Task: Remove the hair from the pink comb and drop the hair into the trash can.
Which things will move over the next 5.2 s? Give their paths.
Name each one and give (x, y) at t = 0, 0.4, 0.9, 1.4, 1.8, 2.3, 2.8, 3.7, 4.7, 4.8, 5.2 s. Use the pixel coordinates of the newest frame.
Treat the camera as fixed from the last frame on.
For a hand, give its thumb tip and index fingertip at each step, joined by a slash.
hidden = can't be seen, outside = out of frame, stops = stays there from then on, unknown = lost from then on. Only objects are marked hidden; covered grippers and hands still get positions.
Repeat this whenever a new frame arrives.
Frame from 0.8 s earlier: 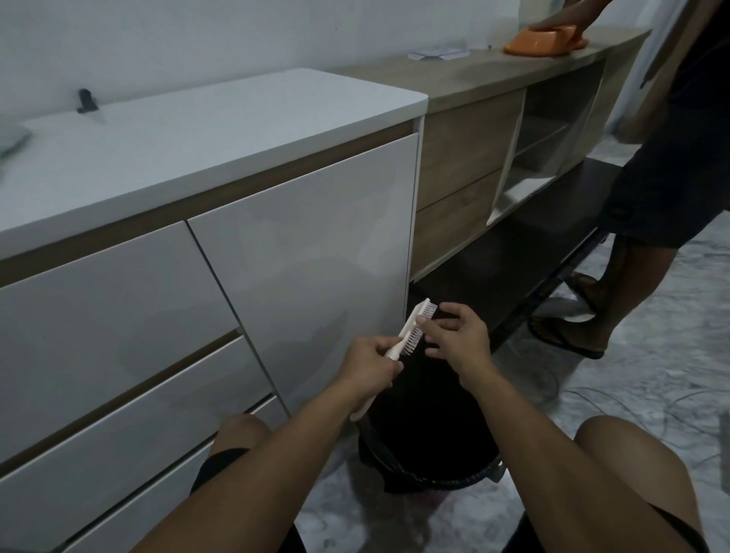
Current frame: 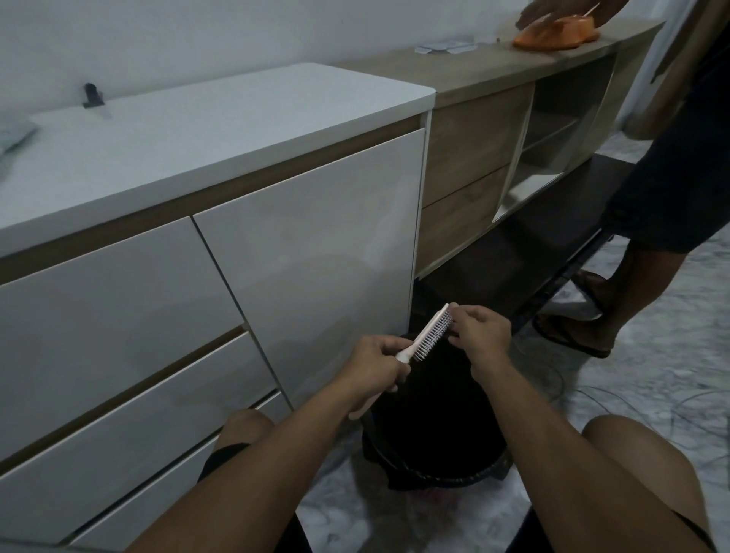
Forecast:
left hand: (402, 373)/(418, 350) (401, 358)/(413, 339) (401, 352)/(408, 344) (394, 355)/(402, 351) (399, 359)/(409, 349) (406, 356)/(405, 346) (401, 366)/(403, 354) (391, 361)/(395, 355) (389, 353)/(391, 368) (388, 354)/(390, 371) (391, 372)/(405, 359)
right hand: (451, 305)/(448, 310) (429, 311)/(433, 303) (412, 325)/(431, 295) (421, 322)/(430, 311) (450, 309)/(447, 311) (421, 328)/(441, 301) (437, 314)/(445, 312) (448, 307)/(435, 306) (440, 306)/(430, 316) (438, 306)/(432, 317) (406, 335)/(425, 302)

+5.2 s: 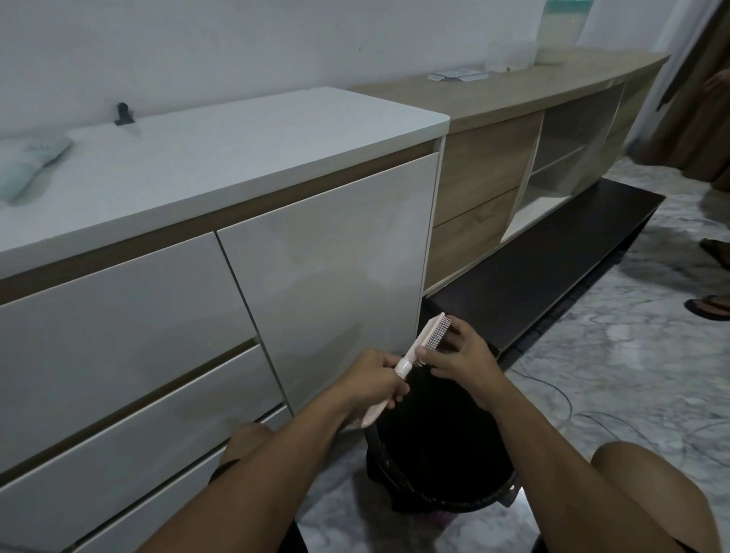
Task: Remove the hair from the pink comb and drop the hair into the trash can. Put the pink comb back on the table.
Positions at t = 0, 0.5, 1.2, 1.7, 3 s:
pink comb: (406, 364) (404, 361) (413, 348) (412, 271) (136, 122)
left hand: (401, 391)/(415, 377) (397, 378)/(402, 377) (408, 370)/(420, 359) (396, 321)/(377, 304) (122, 142)/(134, 163)
right hand: (417, 354)/(436, 320) (413, 367)/(439, 311) (446, 329)/(428, 327) (432, 243)/(434, 241) (144, 119)/(162, 98)

